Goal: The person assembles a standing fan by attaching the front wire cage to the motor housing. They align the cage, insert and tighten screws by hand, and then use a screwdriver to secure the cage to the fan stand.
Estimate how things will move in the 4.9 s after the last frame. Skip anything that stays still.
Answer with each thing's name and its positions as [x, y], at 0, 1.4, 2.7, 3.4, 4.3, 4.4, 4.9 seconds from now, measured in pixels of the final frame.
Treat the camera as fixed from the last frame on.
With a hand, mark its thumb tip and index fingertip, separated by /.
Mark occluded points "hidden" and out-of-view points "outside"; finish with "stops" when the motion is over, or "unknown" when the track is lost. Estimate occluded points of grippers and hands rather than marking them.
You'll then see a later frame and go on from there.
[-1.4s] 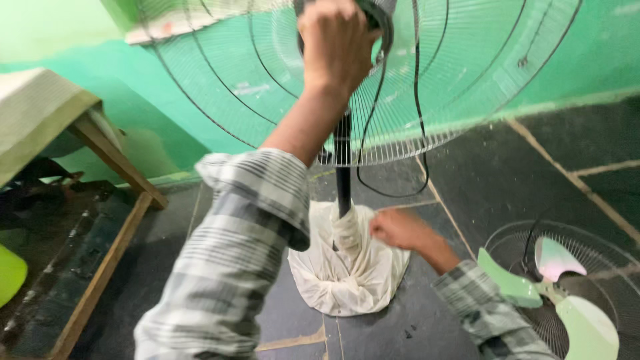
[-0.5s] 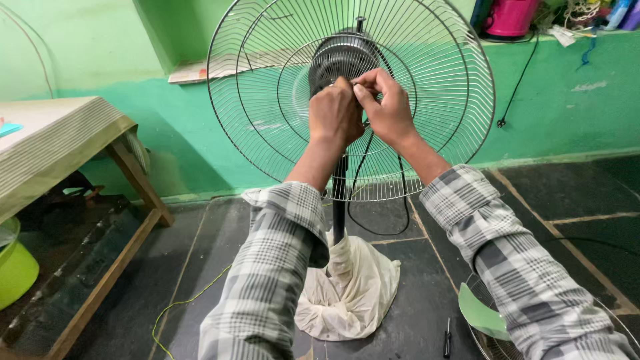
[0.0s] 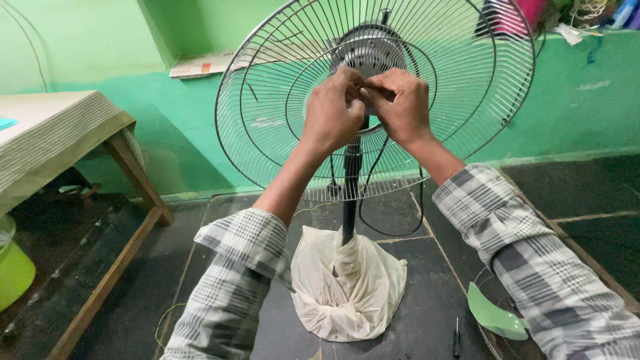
small black screw: hidden hidden hidden [364, 114] [383, 113] stops
left hand: [355, 95]/[357, 82] [346, 102]/[345, 95] [347, 111]/[348, 106] [358, 115]/[359, 116] [260, 134]/[244, 131] [263, 135]/[265, 138] [254, 131]/[270, 141]
right hand: [365, 91]/[367, 83] [383, 86]/[395, 48] [391, 105]/[406, 93] [366, 122]/[365, 115] [386, 110]/[389, 108] [384, 114]/[388, 111] [383, 117]/[385, 112]

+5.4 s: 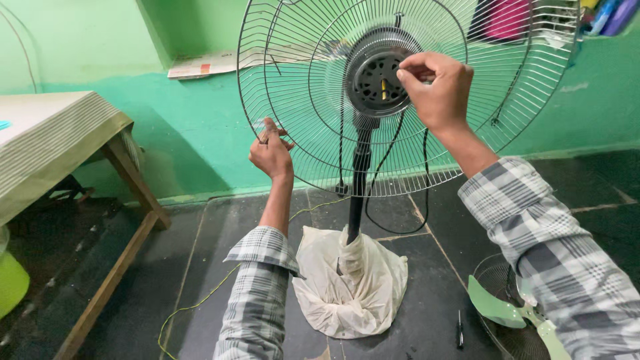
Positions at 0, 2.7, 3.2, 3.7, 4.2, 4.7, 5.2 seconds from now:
small black screw: [397, 67] hidden [414, 43] [404, 47] [407, 45] [403, 43] [401, 41]
left hand: [267, 116]/[284, 131] [262, 94]/[277, 104] [257, 76]/[271, 89] [260, 70]/[272, 85] stops
right hand: [401, 72]/[403, 65] outside [414, 46]/[417, 34] [405, 52]/[407, 40] [407, 46]/[410, 39] [401, 47]/[407, 41] [397, 44]/[407, 44]

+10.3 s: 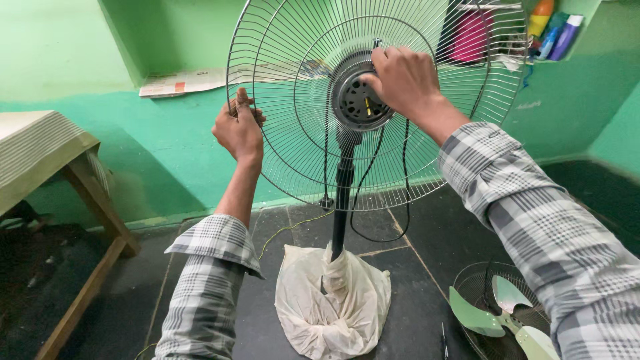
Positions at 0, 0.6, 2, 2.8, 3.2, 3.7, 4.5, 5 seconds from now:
right hand: [363, 76]/[387, 71] [364, 77]/[385, 69] [366, 76]/[385, 68] [369, 71]/[377, 68] [373, 73]/[377, 69] [379, 79]/[379, 71] [376, 74]/[377, 69] [373, 77]/[385, 72]

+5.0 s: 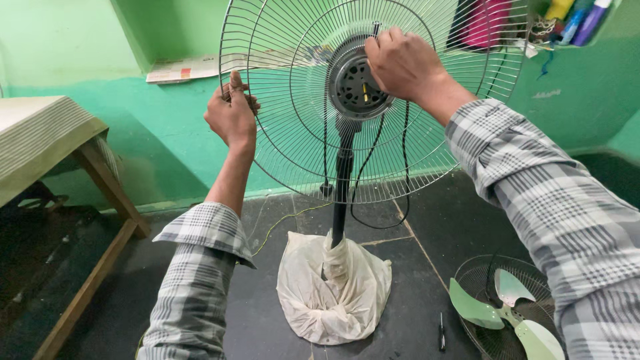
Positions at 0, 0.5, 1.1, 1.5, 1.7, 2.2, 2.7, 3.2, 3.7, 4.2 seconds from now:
round wire fan cage: [365, 84] [366, 85] [367, 84] [366, 90] [366, 88] [365, 63] stops
left hand: [235, 70]/[247, 91] [236, 71]/[247, 91] [236, 71]/[247, 90] [241, 94]/[244, 107] [242, 104]/[243, 113] [251, 140]/[245, 144] [312, 215]/[311, 223] [401, 359]/[398, 342] outside/[395, 359] outside
right hand: [373, 61]/[385, 55] [372, 56]/[382, 55] [375, 63]/[385, 54] [379, 66]/[389, 59] [379, 67]/[389, 66] [399, 133]/[406, 135] [421, 233]/[418, 240] [438, 346]/[443, 345] [446, 352]/[449, 350] [432, 342]/[435, 340]

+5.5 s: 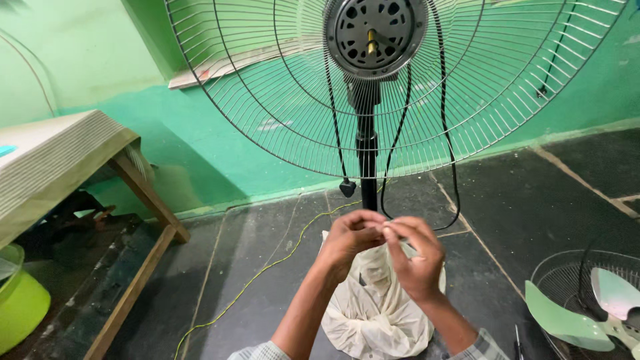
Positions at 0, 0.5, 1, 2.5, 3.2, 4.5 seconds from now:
small black screw: [382, 226] [382, 246] hidden hidden hidden hidden
left hand: [379, 228]/[381, 220] [298, 167]/[278, 157] [285, 149]/[297, 147] stops
right hand: [389, 231]/[391, 225] [400, 245]/[398, 235] [336, 81]/[332, 69] [334, 38]/[336, 29] [327, 38]/[336, 29] [333, 34]/[338, 27]

